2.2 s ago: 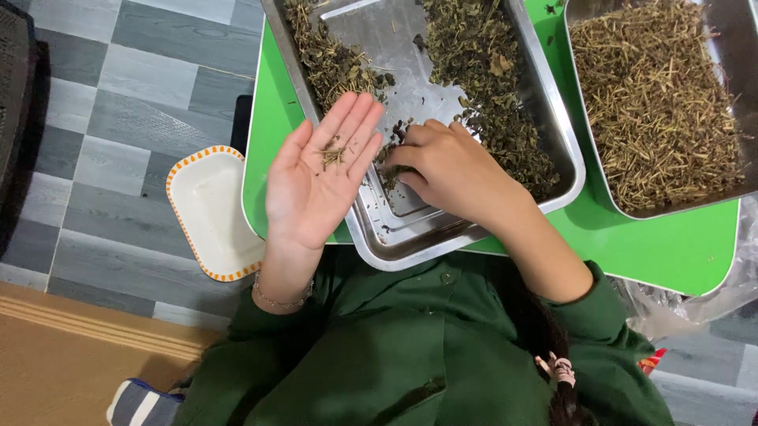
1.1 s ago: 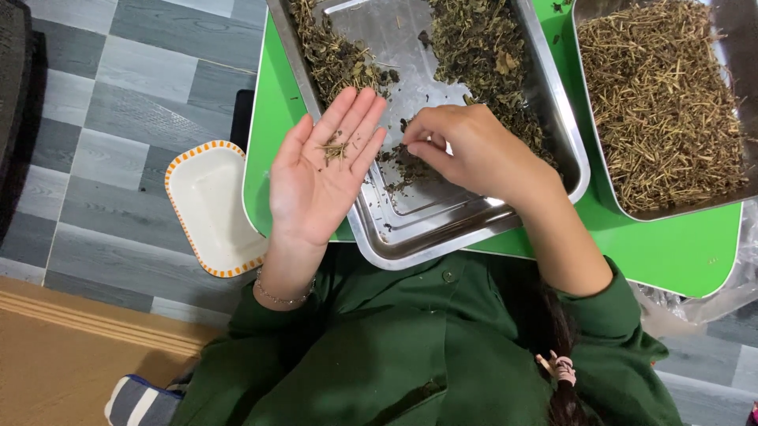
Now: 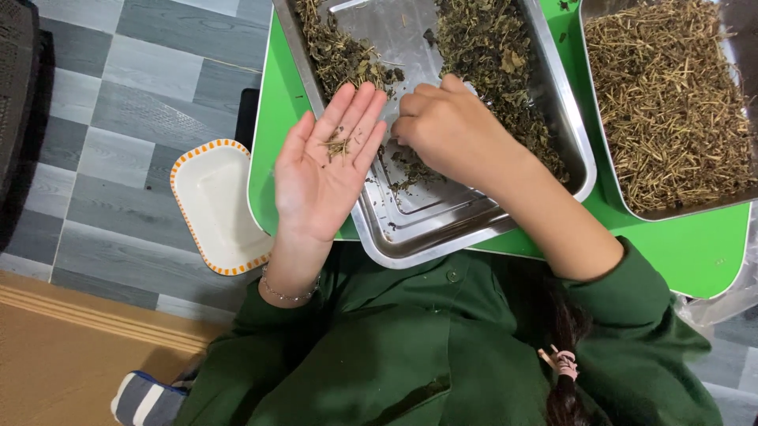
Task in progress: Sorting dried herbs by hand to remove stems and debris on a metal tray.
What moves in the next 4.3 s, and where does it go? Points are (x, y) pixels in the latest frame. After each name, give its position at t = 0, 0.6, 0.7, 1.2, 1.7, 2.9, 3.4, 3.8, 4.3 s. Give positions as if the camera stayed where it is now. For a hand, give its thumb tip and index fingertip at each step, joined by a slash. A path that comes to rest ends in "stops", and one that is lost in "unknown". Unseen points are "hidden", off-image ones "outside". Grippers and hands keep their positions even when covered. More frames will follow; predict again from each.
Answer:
small bunch of dried stems: (336, 146) (350, 152) (359, 154) (357, 155) (365, 157) (357, 154) (376, 168) (359, 166) (354, 156)
left hand: (311, 113)/(351, 89) (324, 119)/(370, 94) (337, 121)/(376, 99) (332, 120)/(379, 99) (341, 123)/(389, 101) (329, 124)/(374, 97) (361, 139)/(396, 125) (340, 130)/(390, 112) (334, 124)/(381, 101)
right hand: (416, 130)/(416, 138) (376, 132)/(367, 134) (365, 138)/(350, 130) (429, 131)/(420, 131) (431, 138)/(432, 142) (452, 143)/(449, 138) (392, 172)/(393, 167) (438, 115)/(433, 110) (434, 140)/(436, 142)

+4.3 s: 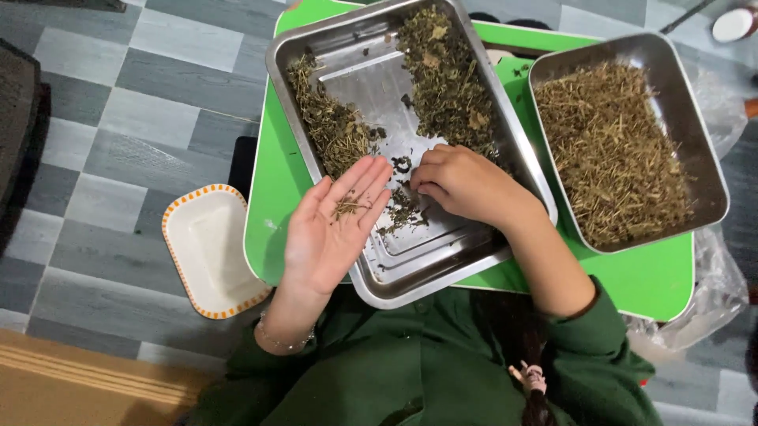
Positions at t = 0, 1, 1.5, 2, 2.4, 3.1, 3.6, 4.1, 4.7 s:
small bunch of dried stems: (347, 206) (383, 215) (375, 209) (379, 207) (354, 200) (373, 207) (347, 196) stops
left hand: (329, 179)/(369, 158) (370, 188)/(403, 177) (358, 184)/(396, 166) (358, 182)/(397, 167) (336, 174)/(372, 153) (354, 180)/(392, 165) (326, 170)/(363, 146) stops
right hand: (417, 188)/(418, 190) (413, 199)/(412, 200) (438, 172)/(437, 168) (410, 197)/(407, 195) (414, 182)/(415, 179) (405, 185)/(407, 172) (422, 197)/(413, 184) (407, 193)/(406, 187) (430, 177)/(428, 175)

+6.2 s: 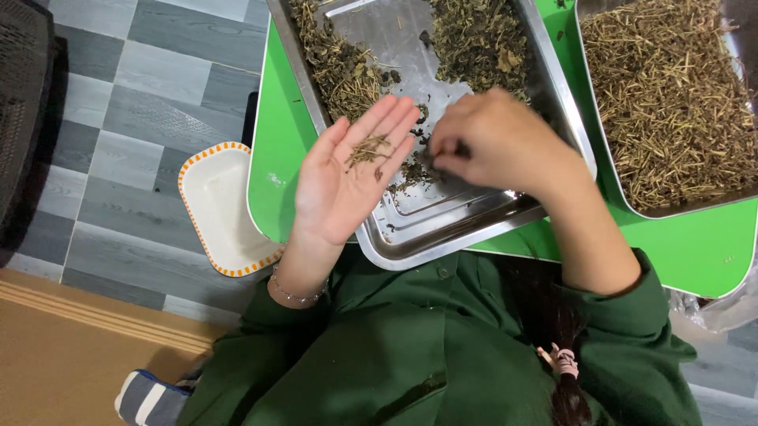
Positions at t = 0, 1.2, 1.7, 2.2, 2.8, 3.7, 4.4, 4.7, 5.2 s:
small bunch of dried stems: (367, 150) (369, 149) (368, 149) (369, 149) (380, 166) (368, 151) (374, 152) (383, 157) (369, 151)
left hand: (346, 119)/(393, 101) (346, 118)/(392, 100) (345, 118)/(392, 99) (345, 118)/(390, 101) (367, 127)/(409, 116) (343, 121)/(385, 98) (352, 121)/(398, 102) (367, 126)/(410, 112) (350, 121)/(392, 99)
right hand: (437, 162)/(434, 158) (415, 192)/(419, 196) (419, 183)/(395, 187) (408, 189)/(406, 191) (403, 160)/(390, 154) (460, 150)/(449, 158) (460, 163)/(459, 163) (417, 152)/(425, 150) (419, 182)/(407, 175)

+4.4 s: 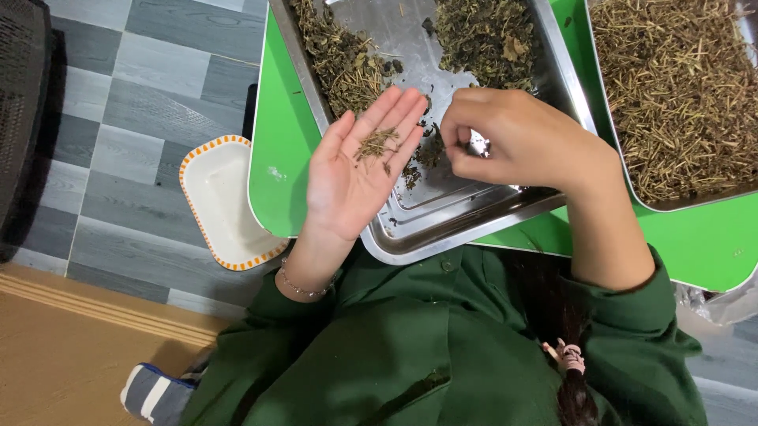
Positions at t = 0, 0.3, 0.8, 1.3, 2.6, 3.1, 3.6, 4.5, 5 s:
small bunch of dried stems: (375, 144) (384, 150) (369, 144) (367, 143) (310, 135) (308, 134) (312, 135) (333, 138) (372, 153)
small pile of dried leaf bits: (424, 157) (424, 157) (424, 157) hidden (422, 141) (453, 143) stops
left hand: (352, 112)/(399, 93) (368, 117)/(412, 103) (350, 113)/(394, 90) (345, 113)/(389, 90) (281, 108)/(321, 74) (279, 108)/(318, 76) (284, 109)/(322, 77) (307, 111)/(347, 81) (348, 120)/(400, 101)
right hand: (464, 156)/(462, 155) (419, 145)/(427, 142) (421, 175)/(409, 168) (411, 176)/(422, 177) (373, 235)/(363, 155) (474, 143)/(475, 120) (476, 111)/(463, 115) (475, 108)/(470, 112) (407, 132)/(404, 124)

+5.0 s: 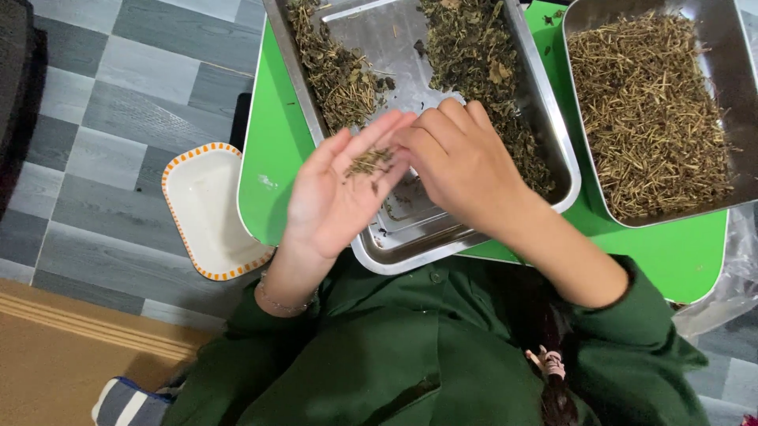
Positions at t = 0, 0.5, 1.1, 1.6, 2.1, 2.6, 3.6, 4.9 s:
small bunch of dried stems: (368, 163) (321, 147) (318, 150) (322, 128) (427, 52) hidden hidden hidden
small pile of dried leaf bits: (443, 151) (442, 145) (475, 127) hidden hidden hidden hidden hidden
left hand: (347, 130)/(397, 115) (294, 118)/(337, 92) (291, 124)/(332, 97) (295, 90)/(346, 73) outside/(493, 3) outside (421, 50)/(422, 41) (404, 91)/(408, 66)
right hand: (404, 144)/(401, 136) (449, 177)/(441, 195) (409, 217)/(429, 141) (398, 264)/(382, 191) (449, 209)/(435, 201) (435, 222)/(428, 203) (484, 119)/(487, 125) (489, 137)/(489, 125)

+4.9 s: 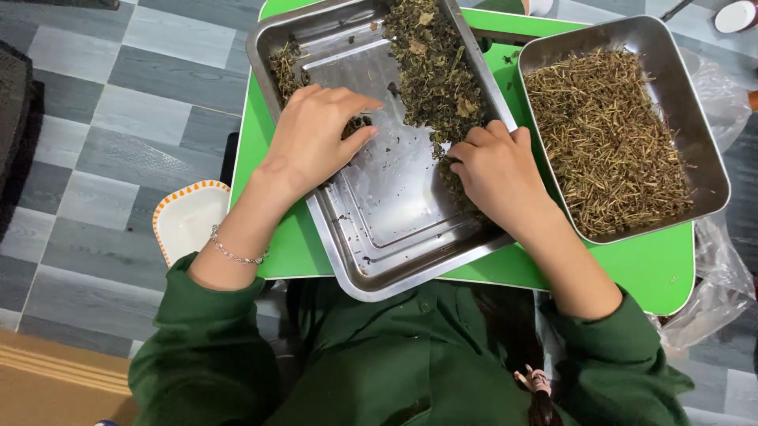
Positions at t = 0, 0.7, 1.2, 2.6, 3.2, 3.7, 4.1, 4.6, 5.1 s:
clump of dried leaves and stems: hidden hidden hidden hidden (321, 141) (328, 150) (337, 178) (354, 190) (389, 181)
left hand: (375, 129)/(378, 106) (374, 126)/(378, 104) (376, 120)/(380, 100) (387, 138)/(397, 120) (293, 106)/(310, 90) (291, 105)/(309, 95) (295, 106)/(315, 94) (303, 111)/(321, 101) (361, 151)/(370, 140)
right hand: (457, 167)/(457, 156) (455, 157)/(465, 158) (482, 144)/(480, 130) (572, 166)/(578, 193) (363, 176)/(362, 128) (337, 189)/(343, 133) (350, 199)/(342, 169) (359, 209)/(352, 192) (408, 204)/(396, 178)

